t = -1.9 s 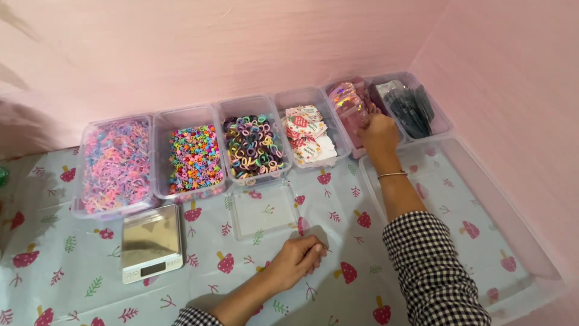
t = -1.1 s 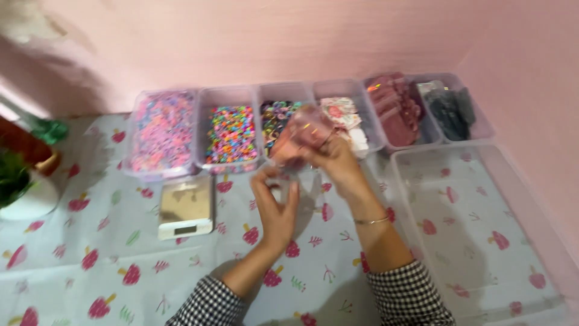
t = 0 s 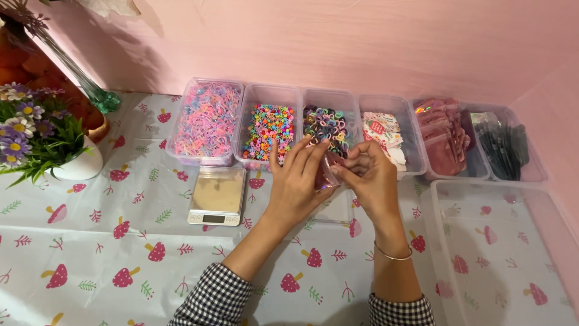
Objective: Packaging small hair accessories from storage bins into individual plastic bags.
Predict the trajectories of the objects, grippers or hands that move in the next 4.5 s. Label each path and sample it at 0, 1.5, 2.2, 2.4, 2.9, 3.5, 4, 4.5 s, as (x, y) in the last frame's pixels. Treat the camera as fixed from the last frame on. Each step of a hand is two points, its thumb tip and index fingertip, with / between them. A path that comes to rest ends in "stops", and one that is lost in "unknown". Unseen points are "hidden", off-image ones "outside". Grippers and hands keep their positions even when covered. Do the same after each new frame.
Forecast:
pink zip pouch with clear front: (327, 172) (324, 180) (310, 135) (313, 132) (314, 132) (317, 134) (321, 136) (322, 132)
left hand: (340, 182)/(328, 141) (336, 204)/(331, 152) (320, 153)/(304, 114) (319, 155)/(308, 113) (318, 151)/(309, 111) (322, 155)/(312, 115) (326, 155)/(317, 114) (326, 150)/(316, 113)
right hand: (333, 167)/(350, 156) (330, 181)/(325, 175) (342, 140)/(340, 136) (330, 143)/(328, 137) (334, 143)/(330, 139) (341, 130)/(343, 124) (324, 136)/(327, 130) (349, 126)/(350, 123)

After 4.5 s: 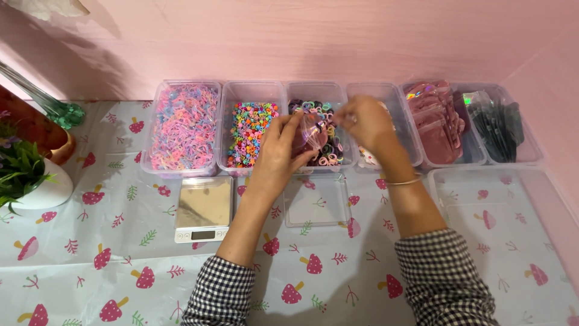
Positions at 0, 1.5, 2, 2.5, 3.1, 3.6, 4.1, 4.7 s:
pink zip pouch with clear front: (309, 134) (295, 126) (300, 128) (298, 130) (300, 130) (307, 136) (305, 137) (296, 123)
left hand: (316, 153)/(302, 114) (313, 147)/(286, 106) (313, 147)/(293, 108) (311, 149)/(292, 108) (312, 150)/(293, 108) (315, 154)/(303, 119) (321, 153)/(302, 114) (305, 134)/(283, 108)
right hand: (338, 122)/(339, 118) (330, 151)/(329, 142) (334, 155)/(334, 151) (331, 161)/(331, 154) (329, 156)/(330, 150) (332, 122)/(331, 116) (313, 132)/(310, 131) (330, 134)/(327, 130)

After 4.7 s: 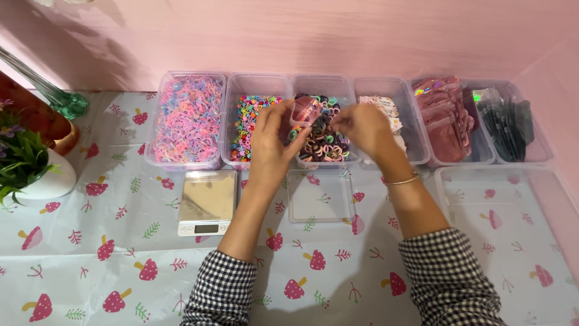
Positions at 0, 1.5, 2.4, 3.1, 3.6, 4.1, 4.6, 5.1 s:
pink zip pouch with clear front: (304, 118) (308, 125) (300, 113) (299, 113) (298, 116) (301, 125) (285, 107) (286, 110)
left hand: (312, 129)/(291, 102) (314, 138)/(298, 105) (309, 127)/(287, 97) (308, 127)/(287, 97) (310, 131)/(286, 103) (319, 140)/(298, 103) (296, 119)/(275, 95) (299, 122)/(276, 96)
right hand: (337, 129)/(334, 125) (326, 104)/(328, 100) (323, 121)/(318, 116) (304, 127)/(304, 120) (321, 106)/(321, 100) (305, 127)/(307, 126) (338, 100)/(337, 98) (318, 117)/(319, 112)

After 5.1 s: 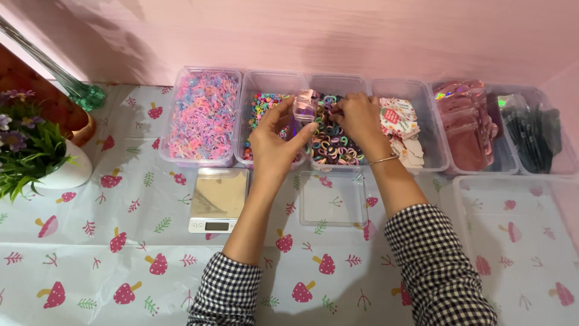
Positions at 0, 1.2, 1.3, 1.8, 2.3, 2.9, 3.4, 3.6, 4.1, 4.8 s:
pink zip pouch with clear front: (303, 111) (301, 111) (302, 112) (316, 121) (322, 128) (325, 135) (364, 142) (374, 143) (377, 145) (368, 153)
white floral thank-you card: hidden hidden hidden hidden hidden hidden hidden hidden (410, 119) (392, 129)
small light pink hair tie: hidden hidden hidden (350, 97) (332, 119) (332, 136) (368, 148) (376, 149) (376, 153) (372, 154)
left hand: (316, 125)/(293, 97) (319, 127)/(291, 99) (319, 127)/(291, 100) (330, 137)/(302, 102) (334, 144)/(312, 109) (345, 146)/(317, 107) (381, 161)/(354, 120) (389, 163)/(365, 122) (390, 167)/(368, 125) (386, 167)/(363, 125)
right hand: (333, 118)/(335, 113) (335, 109)/(332, 107) (336, 107)/(334, 106) (352, 99)/(350, 91) (334, 120)/(331, 112) (333, 131)/(327, 110) (424, 126)/(418, 124) (391, 155)/(393, 140) (412, 123)/(417, 98) (403, 121)/(409, 116)

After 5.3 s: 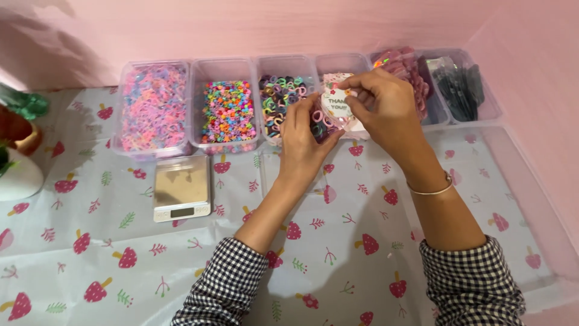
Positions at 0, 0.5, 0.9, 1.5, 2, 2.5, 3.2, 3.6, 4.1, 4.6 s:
pink zip pouch with clear front: (326, 122) (357, 122) (366, 123) (356, 132) (307, 159) (272, 180) (278, 182) (283, 182) (276, 178) (281, 180)
white floral thank-you card: (337, 101) (367, 102) (369, 113) (358, 124) (311, 153) (275, 174) (280, 175) (284, 174) (275, 176) (277, 181)
left hand: (342, 133)/(316, 95) (371, 133)/(348, 94) (382, 131)/(359, 95) (371, 140)/(348, 103) (312, 179)/(295, 142) (271, 191)/(260, 168) (275, 195)/(255, 171) (278, 197)/(262, 176) (274, 193)/(257, 172) (278, 196)/(262, 174)
right hand: (349, 100)/(343, 87) (381, 98)/(383, 91) (385, 113)/(391, 113) (366, 122)/(370, 120) (323, 153)/(329, 149) (287, 177)/(294, 168) (290, 170)/(291, 162) (294, 168)/(291, 164) (296, 178)/(291, 167) (295, 183)/(291, 174)

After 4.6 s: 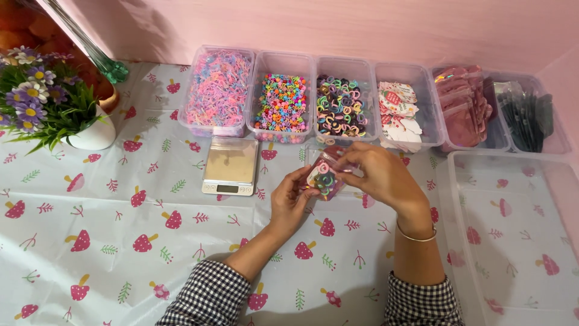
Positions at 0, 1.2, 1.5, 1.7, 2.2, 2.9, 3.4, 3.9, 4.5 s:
pink zip pouch with clear front: (326, 175) (331, 179) (333, 177) (336, 178) (340, 176) (346, 178) (399, 196) outside (551, 179)
white floral thank-you card: (322, 176) (326, 185) (330, 182) hidden hidden hidden hidden outside (547, 181)
left hand: (318, 190)/(307, 167) (323, 195)/(311, 169) (334, 195)/(317, 163) (337, 172)/(331, 163) (338, 165)/(334, 157) (341, 167)/(338, 159) (396, 184)/(392, 173) (450, 215)/(454, 211) (439, 201)/(441, 203)
right hand: (341, 179)/(338, 171) (338, 182)/(333, 171) (344, 172)/(346, 156) (347, 175)/(348, 142) (343, 167)/(342, 157) (347, 169)/(343, 159) (405, 185)/(404, 173) outside (573, 168)/(573, 163)

